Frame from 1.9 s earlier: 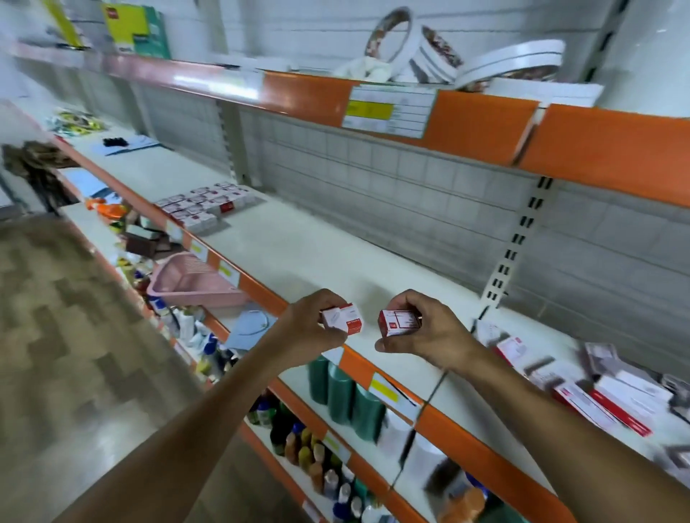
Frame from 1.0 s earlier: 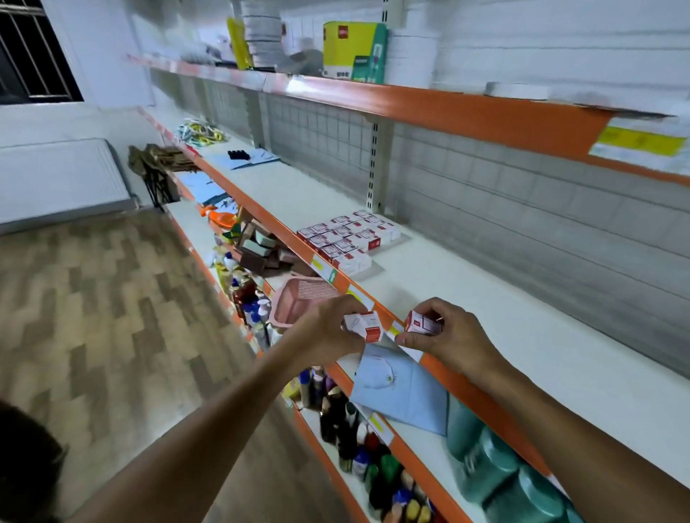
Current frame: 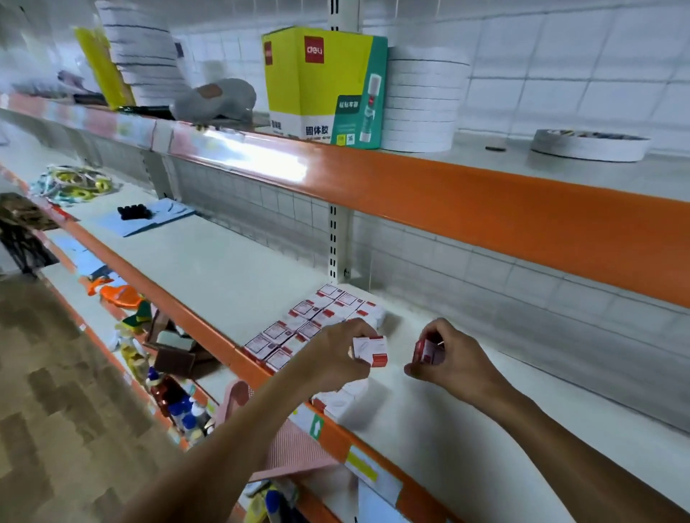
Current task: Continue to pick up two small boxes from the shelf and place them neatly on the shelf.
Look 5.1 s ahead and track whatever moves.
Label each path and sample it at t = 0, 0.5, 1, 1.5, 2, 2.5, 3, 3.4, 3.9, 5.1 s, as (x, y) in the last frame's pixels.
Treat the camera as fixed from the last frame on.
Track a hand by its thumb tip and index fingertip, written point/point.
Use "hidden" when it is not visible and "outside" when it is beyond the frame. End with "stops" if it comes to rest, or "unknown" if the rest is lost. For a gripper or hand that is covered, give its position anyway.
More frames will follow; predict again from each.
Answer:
small red and white box: (371, 352) (375, 333) (379, 330) (380, 314) (380, 342) (376, 355) (363, 362) stops
small red and white box: (427, 352) (421, 322) (411, 346) (420, 342) (410, 333) (403, 337) (378, 341) (369, 340) (358, 338) (364, 344)
left hand: (365, 365)/(375, 336) (369, 343)/(388, 320) (379, 350)/(407, 321) (398, 326)/(402, 315) (382, 330)/(393, 321) (381, 344)/(385, 337) (366, 356)/(368, 350) (364, 339)/(373, 323) (358, 341)/(376, 341) (365, 337)/(384, 349)
right hand: (405, 371)/(420, 346) (406, 330)/(417, 327) (418, 324)/(430, 339) (437, 328)/(425, 343) (430, 319)/(424, 340) (424, 326)/(419, 344) (406, 329)/(399, 343) (395, 330)/(392, 343) (365, 361)/(385, 343) (370, 368)/(389, 357)

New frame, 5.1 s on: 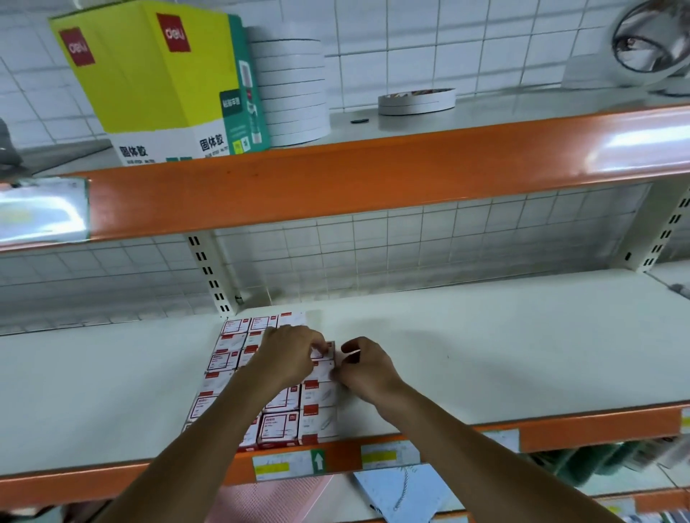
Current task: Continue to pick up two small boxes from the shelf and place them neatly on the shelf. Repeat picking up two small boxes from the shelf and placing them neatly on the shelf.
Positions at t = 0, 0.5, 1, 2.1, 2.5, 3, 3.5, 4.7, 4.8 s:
left hand: (307, 346)/(329, 345) (491, 342)/(504, 343) outside outside outside outside outside outside outside
right hand: (332, 370)/(340, 349) (498, 383)/(493, 366) outside outside outside outside outside outside outside

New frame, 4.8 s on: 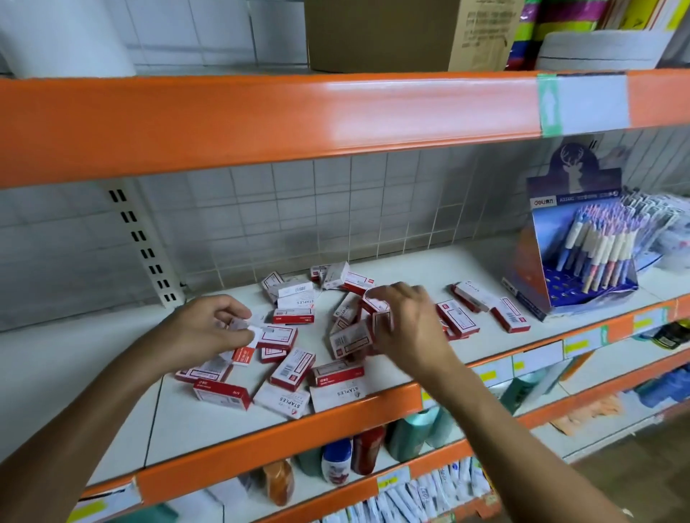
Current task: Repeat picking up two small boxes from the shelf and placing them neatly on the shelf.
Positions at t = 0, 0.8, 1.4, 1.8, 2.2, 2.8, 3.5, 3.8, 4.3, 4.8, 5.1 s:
small red and white box: (241, 344) (303, 338) (273, 359) (167, 447) outside hidden hidden hidden outside outside outside
small red and white box: hidden (434, 307) (410, 269) (294, 327) (56, 488) outside hidden outside outside outside outside
left hand: (254, 336)/(255, 317) (315, 333)/(310, 314) (286, 350)/(273, 328) (179, 435)/(166, 413) outside unknown
right hand: (384, 319)/(369, 296) (436, 328)/(424, 296) (402, 300)/(387, 264) (290, 364)/(266, 314) outside/(29, 483) outside unknown

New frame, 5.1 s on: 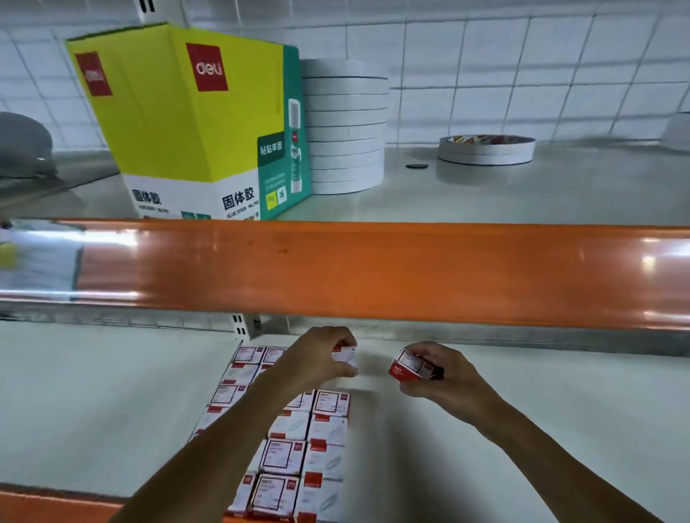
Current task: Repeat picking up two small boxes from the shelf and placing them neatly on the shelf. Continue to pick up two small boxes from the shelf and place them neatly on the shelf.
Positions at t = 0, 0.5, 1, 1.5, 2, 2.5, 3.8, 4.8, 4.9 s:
small red and white box: (344, 356) (338, 376) (334, 379) (334, 379) (334, 379) (334, 379) hidden hidden hidden
small red and white box: (413, 367) (391, 358) (363, 346) (332, 357) (331, 360) (331, 360) hidden hidden hidden
left hand: (359, 373)/(355, 348) (355, 380)/(357, 366) (297, 336)/(313, 335) (270, 359)/(303, 344) (284, 375)/(314, 359) (280, 382)/(312, 357) outside outside outside
right hand: (401, 389)/(401, 359) (381, 381)/(381, 355) (358, 365)/(352, 344) (319, 357)/(319, 359) (335, 357)/(327, 358) (340, 367)/(358, 347) outside outside outside

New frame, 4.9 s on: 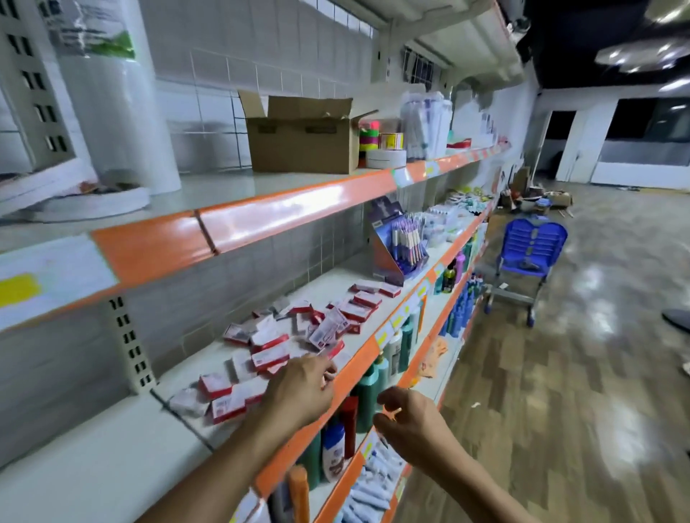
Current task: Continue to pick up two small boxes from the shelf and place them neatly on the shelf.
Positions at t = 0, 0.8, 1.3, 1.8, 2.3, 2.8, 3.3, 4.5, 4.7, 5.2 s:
small red and white box: hidden hidden hidden hidden hidden (321, 324) (297, 320) (207, 399) (211, 407) (214, 454)
left hand: (332, 376)/(337, 362) (352, 325)/(334, 301) (330, 335)/(317, 322) (316, 346)/(301, 324) (347, 297)/(332, 311) (326, 327)/(323, 328) (298, 317)/(291, 313) (213, 395)/(190, 384) (220, 403)/(199, 396) (236, 454)/(196, 448)
right hand: (375, 408)/(377, 408) (363, 326)/(354, 310) (360, 327)/(355, 306) (362, 312)/(356, 296) (348, 319)/(338, 294) (326, 334)/(314, 301) (329, 322)/(322, 298) (298, 334)/(281, 327) (292, 341)/(273, 336) (236, 485)/(179, 452)

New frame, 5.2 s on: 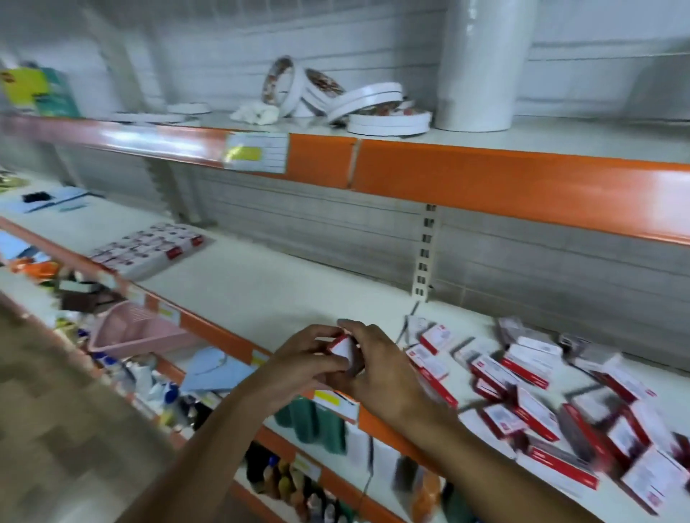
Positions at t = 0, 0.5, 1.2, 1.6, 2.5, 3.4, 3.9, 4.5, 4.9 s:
small red and white box: (343, 350) (190, 327) (124, 298) (148, 253) (183, 233) (195, 244) (207, 229) (199, 224) (199, 227)
left hand: (348, 368)/(347, 337) (168, 324)/(182, 331) (99, 302)/(110, 299) (103, 259)/(108, 258) (133, 217)/(137, 219) (163, 221)/(167, 223) (157, 218)/(162, 219) (150, 214)/(155, 216) (149, 215)/(155, 216)
right hand: (322, 376)/(335, 326) (178, 341)/(186, 315) (122, 311)/(125, 286) (147, 265)/(149, 246) (175, 236)/(188, 226) (190, 250)/(200, 236) (203, 237)/(210, 220) (196, 230)/(198, 220) (198, 230)/(198, 225)

